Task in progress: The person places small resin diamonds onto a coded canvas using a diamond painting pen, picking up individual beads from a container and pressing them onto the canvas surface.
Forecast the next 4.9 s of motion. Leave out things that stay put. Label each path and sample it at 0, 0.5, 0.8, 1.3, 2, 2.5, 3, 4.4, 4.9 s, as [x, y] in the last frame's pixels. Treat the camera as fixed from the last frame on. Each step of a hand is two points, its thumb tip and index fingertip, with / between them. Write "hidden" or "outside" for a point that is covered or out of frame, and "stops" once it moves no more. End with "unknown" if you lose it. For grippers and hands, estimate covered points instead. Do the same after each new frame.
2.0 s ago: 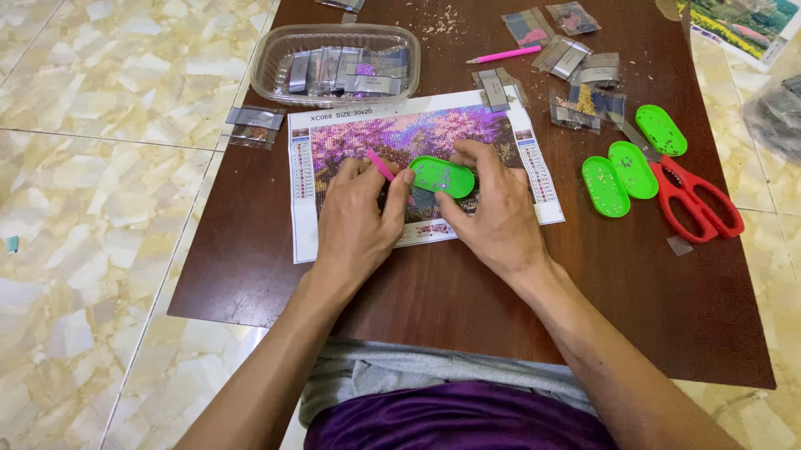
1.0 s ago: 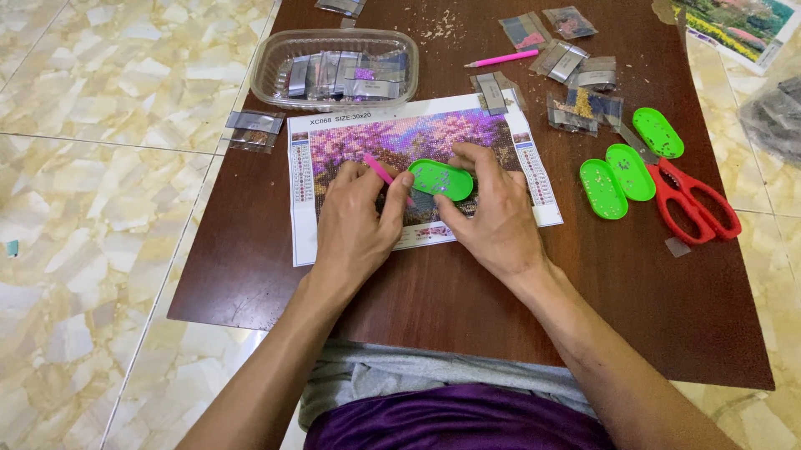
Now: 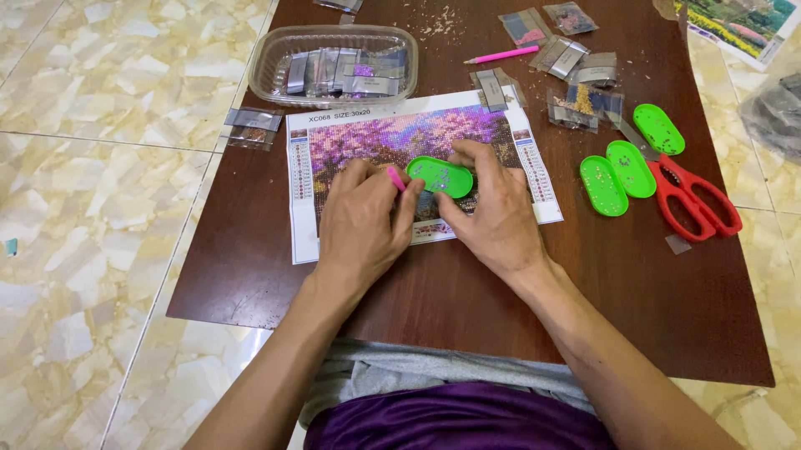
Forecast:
pink diamond painting pen: [398, 181] [380, 171] [384, 173] [397, 175] [359, 163] [331, 158] [342, 162] [390, 184] [392, 183]
green oval bead tray: [441, 176] [441, 176] [441, 176] [441, 175] [439, 175] [436, 177] [431, 179] [430, 190] [430, 190]
left hand: [417, 182]/[407, 189] [402, 171]/[399, 188] [406, 174]/[402, 187] [416, 180]/[407, 187] [370, 155]/[385, 169] [346, 150]/[361, 163] [355, 151]/[367, 166] [416, 180]/[410, 182] [417, 183]/[410, 183]
right hand: [441, 198]/[453, 145] [439, 198]/[453, 144] [440, 197]/[452, 144] [440, 197]/[452, 144] [441, 198]/[455, 145] [437, 197]/[451, 146] [434, 201]/[446, 146] [432, 210]/[433, 151] [433, 211]/[433, 152]

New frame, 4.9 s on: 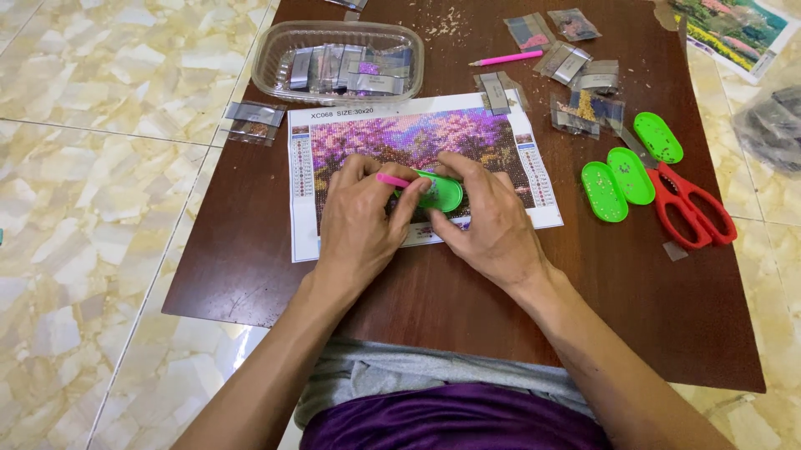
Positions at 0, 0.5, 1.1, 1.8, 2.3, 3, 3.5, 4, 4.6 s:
pink diamond painting pen: [398, 183] [381, 177] [389, 174] [398, 174] [391, 174] [389, 170] [389, 171] [382, 172] [394, 178]
green oval bead tray: [436, 191] [434, 188] [448, 175] [447, 174] [446, 177] [446, 176] [446, 177] [442, 178] [436, 191]
left hand: [424, 183]/[416, 183] [407, 171]/[407, 178] [413, 176]/[409, 190] [418, 182]/[408, 186] [415, 178]/[407, 189] [411, 174]/[404, 185] [411, 176]/[403, 184] [408, 169]/[407, 181] [420, 177]/[414, 177]
right hand: [437, 212]/[440, 153] [436, 208]/[445, 149] [446, 195]/[467, 142] [445, 195]/[466, 142] [442, 196]/[463, 142] [444, 195]/[465, 142] [442, 198]/[463, 143] [441, 198]/[458, 144] [435, 210]/[442, 150]

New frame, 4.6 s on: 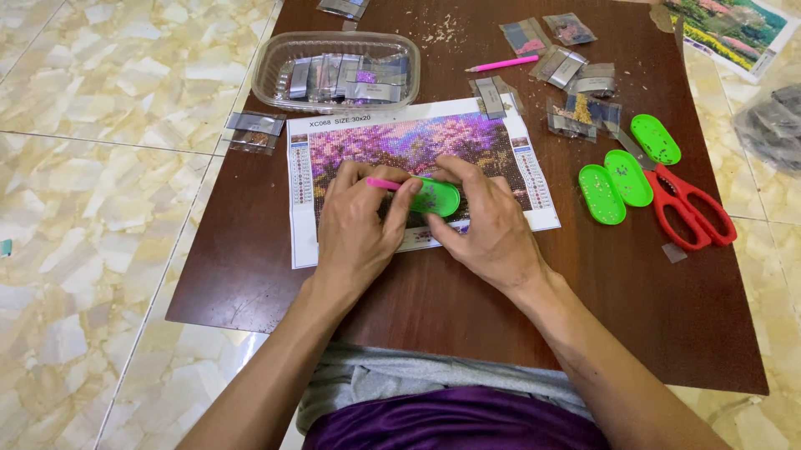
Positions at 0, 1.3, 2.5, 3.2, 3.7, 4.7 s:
pink diamond painting pen: [390, 185] [369, 177] [357, 173] [373, 173] [365, 173] [379, 177]
green oval bead tray: [432, 196] [434, 185] [434, 186] [433, 189] [434, 189] [439, 182]
left hand: [415, 184]/[410, 183] [387, 168]/[391, 183] [375, 163]/[385, 172] [395, 168]/[394, 175] [383, 164]/[390, 174] [398, 178]/[396, 192]
right hand: [432, 215]/[438, 156] [437, 207]/[452, 150] [436, 208]/[452, 150] [434, 211]/[445, 154] [434, 211]/[447, 155] [439, 203]/[454, 147]

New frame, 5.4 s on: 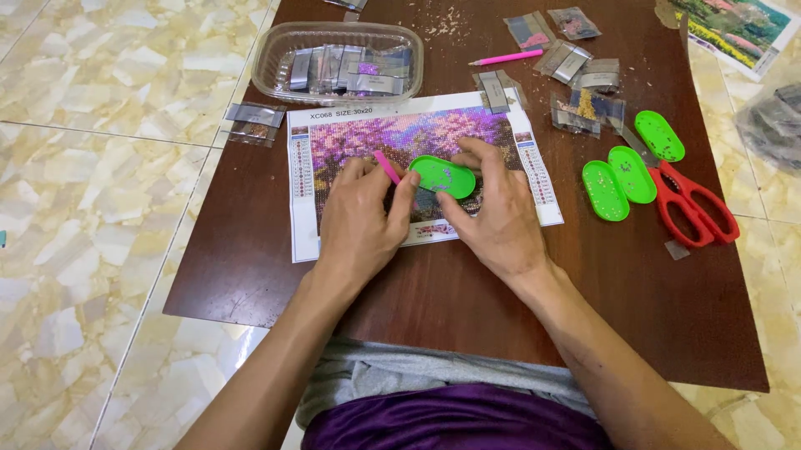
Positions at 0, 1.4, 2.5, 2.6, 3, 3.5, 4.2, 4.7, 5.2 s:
pink diamond painting pen: [390, 171] [336, 157] [394, 177] [393, 175] [387, 174] [389, 174] [368, 161] [363, 161] [379, 170]
left hand: [411, 177]/[404, 188] [345, 144]/[366, 166] [418, 177]/[414, 178] [418, 176]/[414, 178] [413, 173]/[411, 178] [414, 173]/[414, 179] [388, 161]/[388, 170] [379, 155]/[384, 163] [402, 165]/[403, 179]
right hand: [442, 197]/[458, 141] [442, 194]/[457, 144] [437, 208]/[444, 149] [438, 208]/[445, 149] [437, 209]/[444, 148] [436, 207]/[445, 147] [435, 209]/[446, 150] [436, 208]/[451, 150] [450, 189]/[476, 135]

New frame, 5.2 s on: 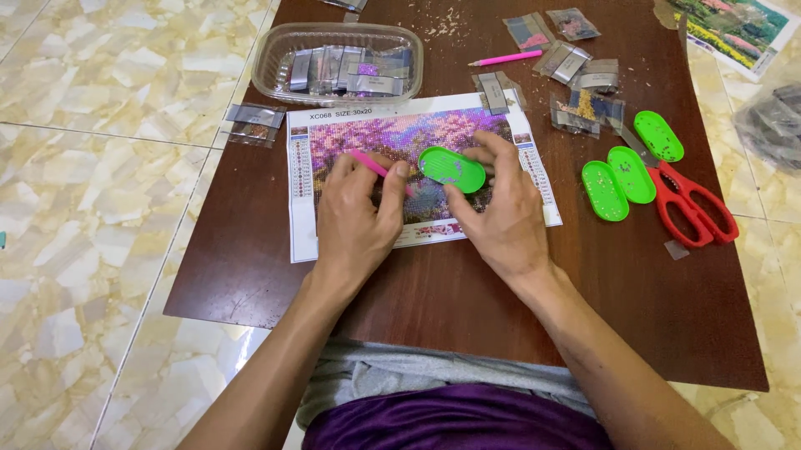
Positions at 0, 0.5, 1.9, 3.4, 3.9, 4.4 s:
pink diamond painting pen: [379, 170] [390, 171] [347, 158] [384, 170] [370, 162] [377, 169]
green oval bead tray: [452, 169] [453, 168] [447, 174] [434, 187] [431, 187] [454, 167]
left hand: [402, 165]/[403, 180] [414, 175]/[408, 184] [362, 150]/[378, 164] [404, 165]/[405, 170] [391, 160]/[392, 165] [393, 162]/[400, 174]
right hand: [450, 189]/[476, 135] [451, 189]/[477, 134] [446, 195]/[461, 146] [434, 208]/[444, 154] [436, 209]/[444, 153] [453, 187]/[477, 134]

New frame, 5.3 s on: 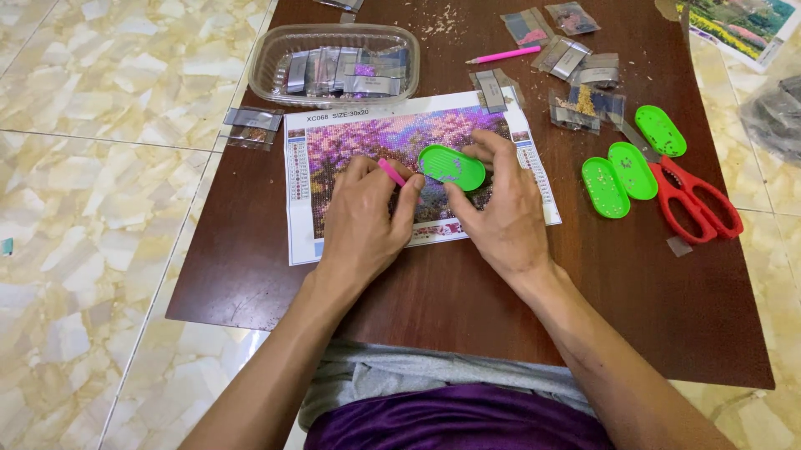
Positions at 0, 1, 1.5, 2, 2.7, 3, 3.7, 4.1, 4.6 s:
pink diamond painting pen: [394, 175] [361, 153] [342, 139] [350, 151] [347, 150] [350, 151] [383, 162] [408, 171] [409, 171]
green oval bead tray: [452, 167] [459, 168] [462, 172] [455, 177] [454, 178] [454, 179] [451, 180] stops
left hand: [416, 179]/[413, 188] [377, 146]/[385, 160] [360, 128]/[376, 149] [359, 142]/[375, 155] [358, 139]/[375, 155] [362, 142]/[377, 157] [409, 157]/[412, 164] [431, 169]/[427, 170] [435, 170]/[431, 167]
right hand: [450, 187]/[474, 132] [454, 187]/[482, 135] [460, 192]/[480, 136] [457, 196]/[469, 143] [455, 197]/[467, 145] [456, 197]/[467, 146] [455, 200]/[467, 145] stops

